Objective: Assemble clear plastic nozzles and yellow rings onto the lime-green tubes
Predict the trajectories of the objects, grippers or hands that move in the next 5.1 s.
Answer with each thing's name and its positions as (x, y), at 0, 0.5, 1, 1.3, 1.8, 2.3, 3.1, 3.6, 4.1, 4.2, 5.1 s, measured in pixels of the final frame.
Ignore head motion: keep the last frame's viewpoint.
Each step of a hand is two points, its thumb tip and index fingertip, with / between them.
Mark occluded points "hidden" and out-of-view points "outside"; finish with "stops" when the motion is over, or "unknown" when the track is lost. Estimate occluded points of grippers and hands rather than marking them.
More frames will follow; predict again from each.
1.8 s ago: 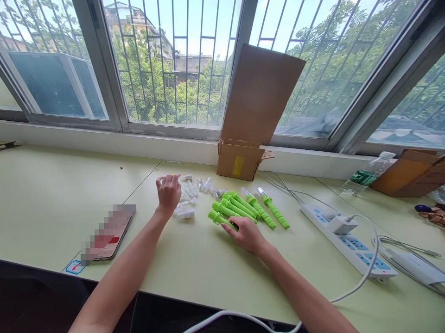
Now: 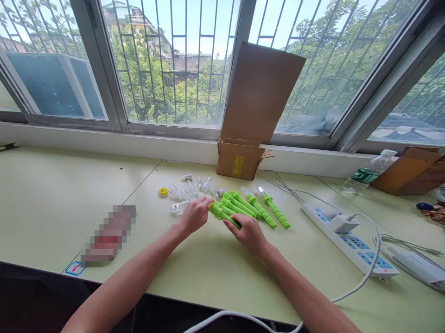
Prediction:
lime-green tube: (228, 219) (228, 218) (229, 219) (230, 222) (235, 239) (236, 237) (231, 229) (223, 217) (221, 216) (220, 216) (217, 213)
yellow ring: (211, 205) (212, 204) (213, 206) (215, 208) (221, 213) (225, 207) (234, 201) (238, 206) (236, 208) (236, 209) (233, 211)
left hand: (207, 206)/(215, 204) (219, 211)/(219, 200) (219, 211)/(222, 202) (222, 213)/(224, 203) (228, 218)/(220, 213) (217, 206)/(215, 209) (237, 243)/(230, 207) (222, 228)/(225, 201) (219, 225)/(227, 206) (219, 225)/(227, 206) (214, 220)/(226, 206)
right hand: (225, 222)/(231, 227) (225, 221)/(232, 227) (224, 222)/(230, 226) (224, 223)/(226, 212) (223, 225)/(220, 209) (225, 220)/(227, 206) (231, 214)/(236, 204) (231, 215)/(238, 207) (230, 215)/(232, 213) stops

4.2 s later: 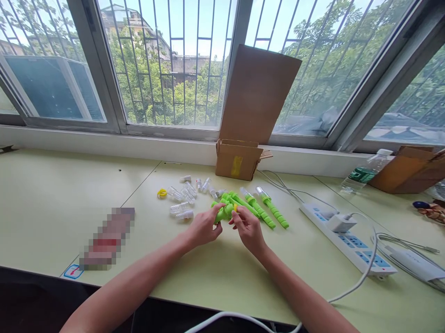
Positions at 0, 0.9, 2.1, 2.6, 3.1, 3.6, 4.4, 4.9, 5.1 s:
lime-green tube: (219, 216) (216, 214) (210, 220) (208, 221) stops
yellow ring: (234, 209) (232, 212) (226, 220) (226, 221) (228, 219) (225, 220) (223, 222) (222, 218) (222, 218)
left hand: (218, 225)/(226, 207) (213, 221)/(225, 206) (226, 226)/(217, 219) (224, 224)/(211, 224) (222, 220)/(210, 224) (220, 219)/(209, 223) (219, 216)/(210, 224) (219, 210)/(208, 221) (219, 212)/(209, 220)
right hand: (231, 214)/(231, 217) (231, 215)/(228, 215) (224, 227)/(224, 229) (224, 231)/(222, 230) (224, 228)/(221, 227) (225, 225)/(221, 225) (226, 223)/(226, 231) (222, 229)/(221, 224) (225, 222)/(223, 229)

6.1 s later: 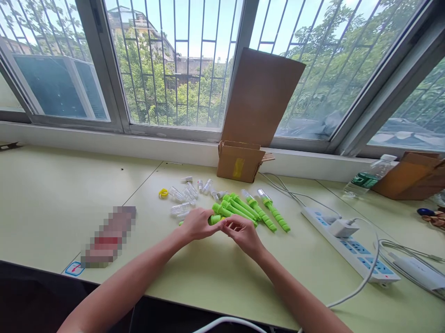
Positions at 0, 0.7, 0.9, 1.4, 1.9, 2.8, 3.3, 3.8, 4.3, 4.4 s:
yellow ring: (223, 219) (224, 223) (225, 224) (226, 227) (225, 230) (224, 233) (225, 230) (222, 227) (225, 229) (226, 229)
right hand: (220, 227)/(220, 227) (224, 223)/(222, 229) (223, 223)/(225, 231) (225, 223)/(224, 218) (224, 222)/(222, 227) (224, 225)/(225, 231) (225, 221)/(226, 227) (222, 225)/(223, 227) (224, 231)/(226, 231) (225, 232)/(227, 231)

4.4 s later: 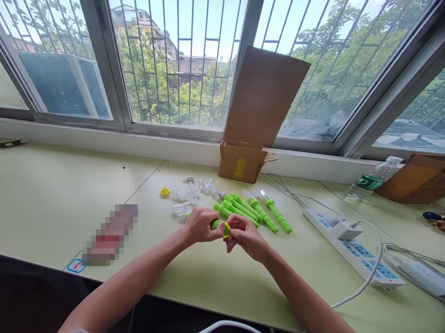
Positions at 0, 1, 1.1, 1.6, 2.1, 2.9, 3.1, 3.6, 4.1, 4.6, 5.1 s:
lime-green tube: (211, 223) (210, 221) (209, 219) (209, 219) (210, 223) (223, 245) (213, 218) (216, 217) (215, 219) stops
yellow ring: (227, 229) (226, 224) (224, 222) (224, 222) (224, 226) (235, 253) (220, 220) (221, 214) (220, 216) stops
left hand: (223, 225)/(212, 228) (219, 219)/(211, 224) (220, 218)/(209, 224) (221, 215)/(211, 225) (221, 217)/(212, 229) (242, 242)/(225, 252) (219, 209)/(215, 229) (223, 213)/(220, 223) (224, 215)/(220, 225) (227, 220)/(221, 228) (226, 219)/(219, 226)
right hand: (226, 233)/(228, 231) (224, 229)/(222, 231) (223, 227)/(221, 230) (226, 223)/(222, 230) (225, 226)/(223, 235) (231, 215)/(231, 226) (232, 217)/(229, 218) (231, 218)/(228, 228) (229, 223)/(230, 230) (229, 228)/(230, 232) (226, 228)/(228, 233)

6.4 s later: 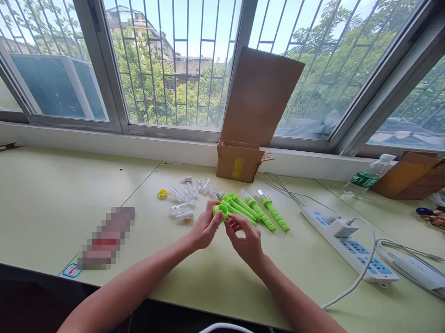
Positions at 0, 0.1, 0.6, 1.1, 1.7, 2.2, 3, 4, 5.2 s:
yellow ring: (218, 210) (220, 211) (224, 212) (228, 216) (228, 216) (229, 216) (226, 218) (228, 210) (227, 214)
left hand: (221, 213)/(223, 209) (223, 215)/(224, 209) (225, 215)/(228, 207) (226, 215)/(227, 209) (228, 218)/(228, 210) (228, 218)/(229, 210) (226, 216)/(227, 211) (228, 221)/(228, 202) (221, 226)/(227, 207)
right hand: (227, 225)/(227, 219) (230, 223)/(228, 217) (229, 224)/(225, 216) (228, 223)/(224, 220) (230, 220)/(229, 224) (230, 220)/(230, 226) (226, 224)/(229, 233) (232, 220)/(231, 218) (228, 225)/(230, 236)

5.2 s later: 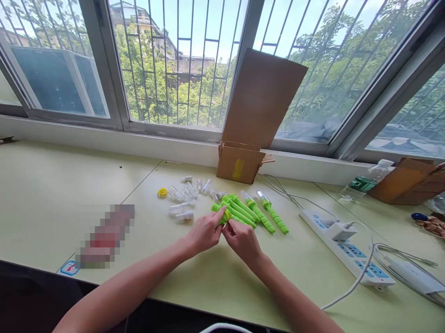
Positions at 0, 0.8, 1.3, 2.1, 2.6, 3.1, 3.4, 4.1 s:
right hand: (227, 225)/(229, 237) (230, 221)/(230, 227) (231, 220)/(230, 224) (232, 219)/(231, 219) (233, 221)/(235, 230) (229, 222)/(230, 230) (230, 224)/(229, 231) (231, 219)/(229, 221)

